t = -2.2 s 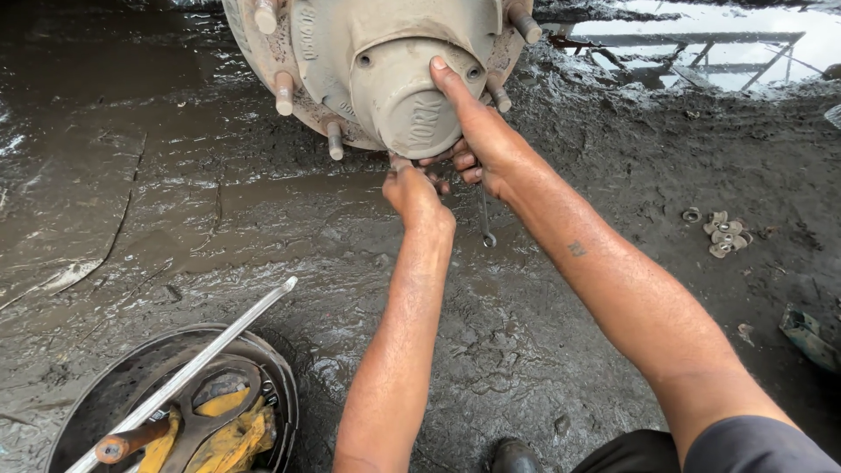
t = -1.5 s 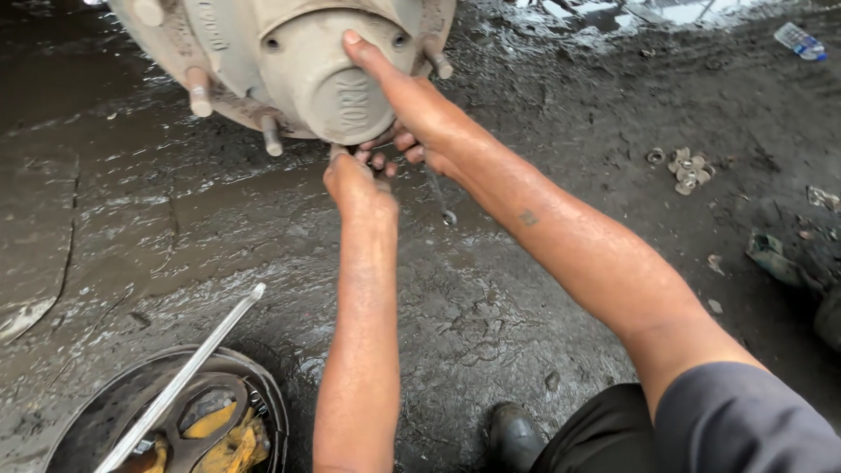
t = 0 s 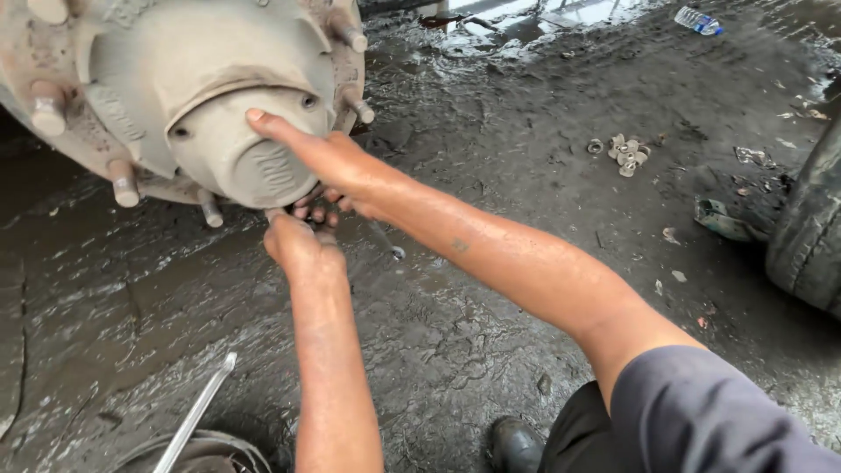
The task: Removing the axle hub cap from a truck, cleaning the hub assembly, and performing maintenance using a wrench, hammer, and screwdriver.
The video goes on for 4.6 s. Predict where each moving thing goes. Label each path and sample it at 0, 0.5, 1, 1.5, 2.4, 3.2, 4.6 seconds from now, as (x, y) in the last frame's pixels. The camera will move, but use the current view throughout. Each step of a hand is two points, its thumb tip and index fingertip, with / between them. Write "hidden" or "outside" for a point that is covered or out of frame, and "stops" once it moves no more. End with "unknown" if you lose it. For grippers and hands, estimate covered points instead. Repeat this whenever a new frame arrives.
grey metal hub cap: (256, 147) (254, 149) (249, 155) (251, 155) (386, 221) (520, 317) (561, 259)
small silver ring wrench: (381, 236) (376, 237) (365, 242) (364, 244) (436, 237) (573, 363) (509, 409)
small hub cap bolts: hidden hidden hidden hidden hidden (459, 326) (494, 340)
left hand: (272, 199)/(291, 188) (276, 204)/(293, 195) (273, 206)/(286, 200) (271, 207)/(285, 202) (342, 247)/(354, 230) (445, 313)/(454, 317) (497, 331)/(499, 327)
right hand: (256, 123)/(276, 186) (260, 124)/(278, 183) (251, 128)/(279, 192) (251, 128)/(280, 189) (404, 220)/(403, 219) (554, 311)/(552, 322) (502, 350)/(495, 361)

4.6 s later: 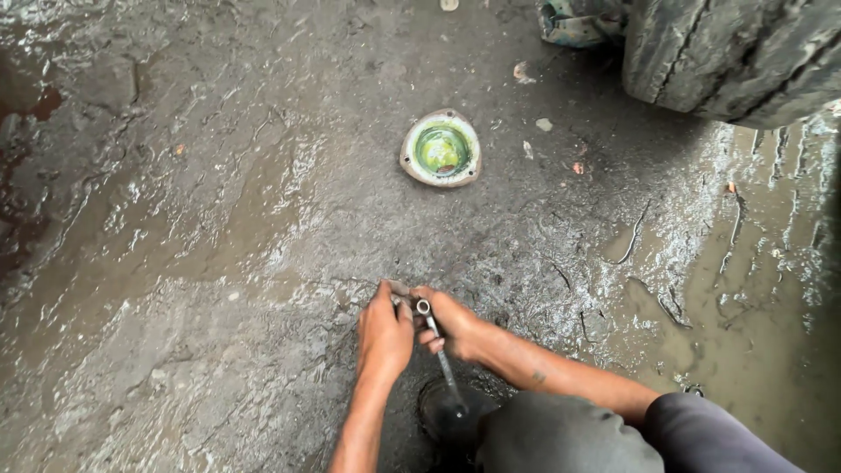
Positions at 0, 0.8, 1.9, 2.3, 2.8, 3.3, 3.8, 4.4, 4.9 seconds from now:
small silver ring wrench: (442, 357) (441, 289) (358, 330) (312, 348) (325, 333) (306, 340) (319, 324) (294, 268) (277, 300)
flattened teal plastic packet: (578, 24) (578, 24) (575, 33) (587, 59) (545, 54) (481, 78) (464, 74) (463, 66) (462, 57)
small hub cap bolts: (402, 297) (433, 272) hidden hidden hidden hidden hidden hidden hidden
left hand: (401, 297)/(402, 287) (432, 285)/(384, 259) (369, 340)/(373, 351) (323, 362)/(326, 366) (335, 349)/(344, 355) (318, 357)/(326, 360) (333, 338)/(340, 348) (307, 297)/(315, 284) (264, 356)/(268, 357)
right hand: (416, 293)/(412, 313) (428, 253)/(425, 265) (557, 54)/(570, 50) (579, 61)/(576, 66) (494, 91)/(512, 90) (485, 75)/(480, 73) (482, 88)/(471, 66) (328, 277)/(317, 278) (288, 270)/(285, 276)

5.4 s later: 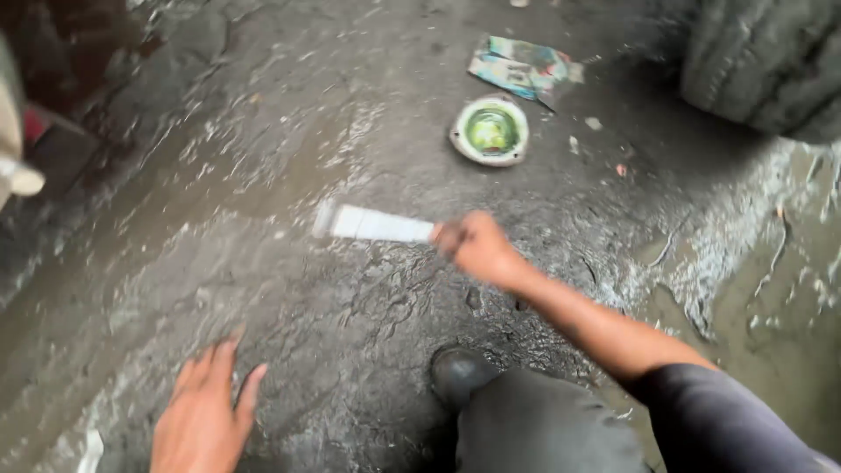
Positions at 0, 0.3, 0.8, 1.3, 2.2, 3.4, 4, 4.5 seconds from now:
small silver ring wrench: (388, 227) (556, 96) (266, 316) outside outside hidden hidden hidden
left hand: (259, 372)/(238, 332) (271, 411)/(246, 385) outside outside outside unknown
right hand: (438, 233)/(441, 251) (569, 125)/(566, 132) (313, 277)/(314, 278) outside outside outside outside outside

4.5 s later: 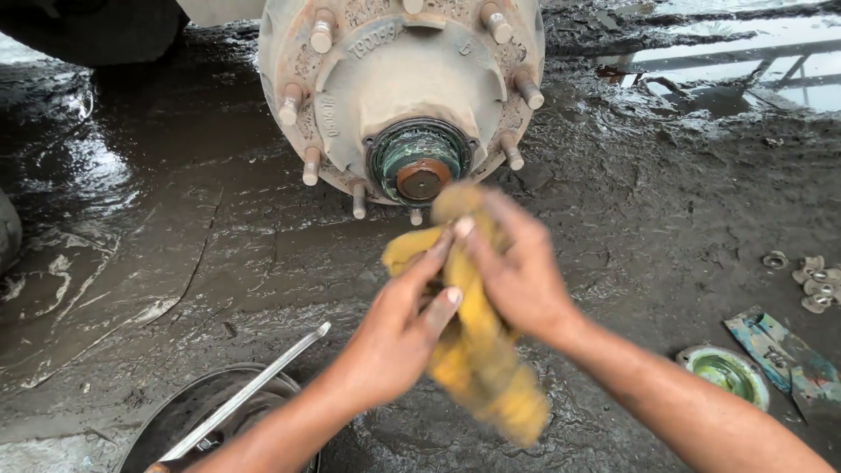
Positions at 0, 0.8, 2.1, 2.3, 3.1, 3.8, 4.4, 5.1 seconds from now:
dirty yellow rag: (470, 315) (465, 223) (453, 268) (441, 305) (321, 213) (335, 209) (376, 306) (407, 230)
left hand: (455, 289)/(448, 239) (428, 421)/(419, 380) (441, 379)/(421, 336) (429, 315)/(398, 280) (397, 158)/(405, 106) (388, 173)/(389, 135) (385, 249)/(375, 228) (379, 188)/(362, 163)
right hand: (462, 224)/(460, 190) (463, 166)/(436, 142) (438, 208)/(437, 182) (415, 236)/(417, 216) (477, 209)/(463, 210) (480, 204)/(465, 211) (483, 191)/(464, 202) (498, 165)/(481, 178)

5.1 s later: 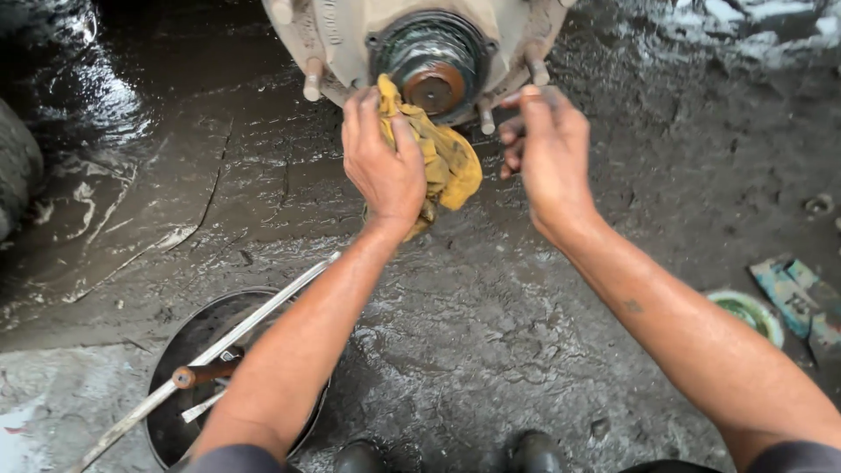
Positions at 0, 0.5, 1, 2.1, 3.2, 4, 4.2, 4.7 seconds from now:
dirty yellow rag: (427, 155) (408, 136) (453, 153) (500, 150) (355, 210) (163, 291) (153, 331) (152, 378)
left hand: (399, 117)/(382, 89) (388, 121)/(367, 97) (433, 135)/(428, 128) (504, 144)/(490, 116) (363, 135)/(379, 156) (116, 261)/(107, 267) (92, 311)/(82, 330) (135, 363)/(100, 359)
right hand: (528, 92)/(508, 109) (432, 157)/(427, 144) (488, 149)/(481, 153) (526, 165)/(506, 167) (374, 154)/(353, 161) (331, 321)/(329, 321) (315, 340)/(315, 336) (295, 382)/(308, 377)

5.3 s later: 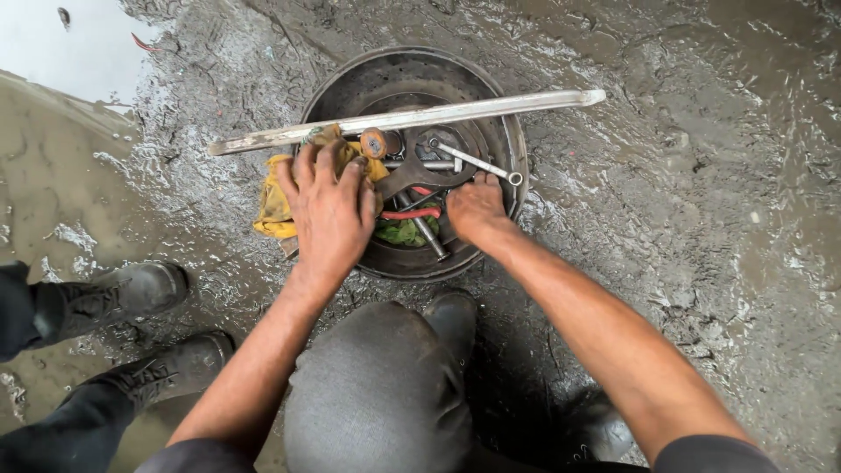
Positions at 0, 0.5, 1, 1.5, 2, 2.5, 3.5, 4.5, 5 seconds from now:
dirty yellow rag: (300, 191) (292, 195) (323, 201) stops
hammer with orange handle: (380, 143) (380, 143) (375, 170) (389, 187) (412, 214) outside outside hidden hidden
screwdriver with green-black handle: hidden hidden hidden (555, 271) (567, 331) (750, 390) hidden hidden hidden
left hand: (370, 186)/(358, 162) (380, 182)/(350, 158) (404, 161)/(378, 153) (384, 184)/(379, 171) (426, 197)/(438, 159) outside unknown
right hand: (455, 202)/(461, 206) (457, 206)/(460, 207) (484, 264)/(490, 266) (538, 286)/(526, 264) (554, 259)/(525, 320) (810, 354)/(751, 345) outside unknown

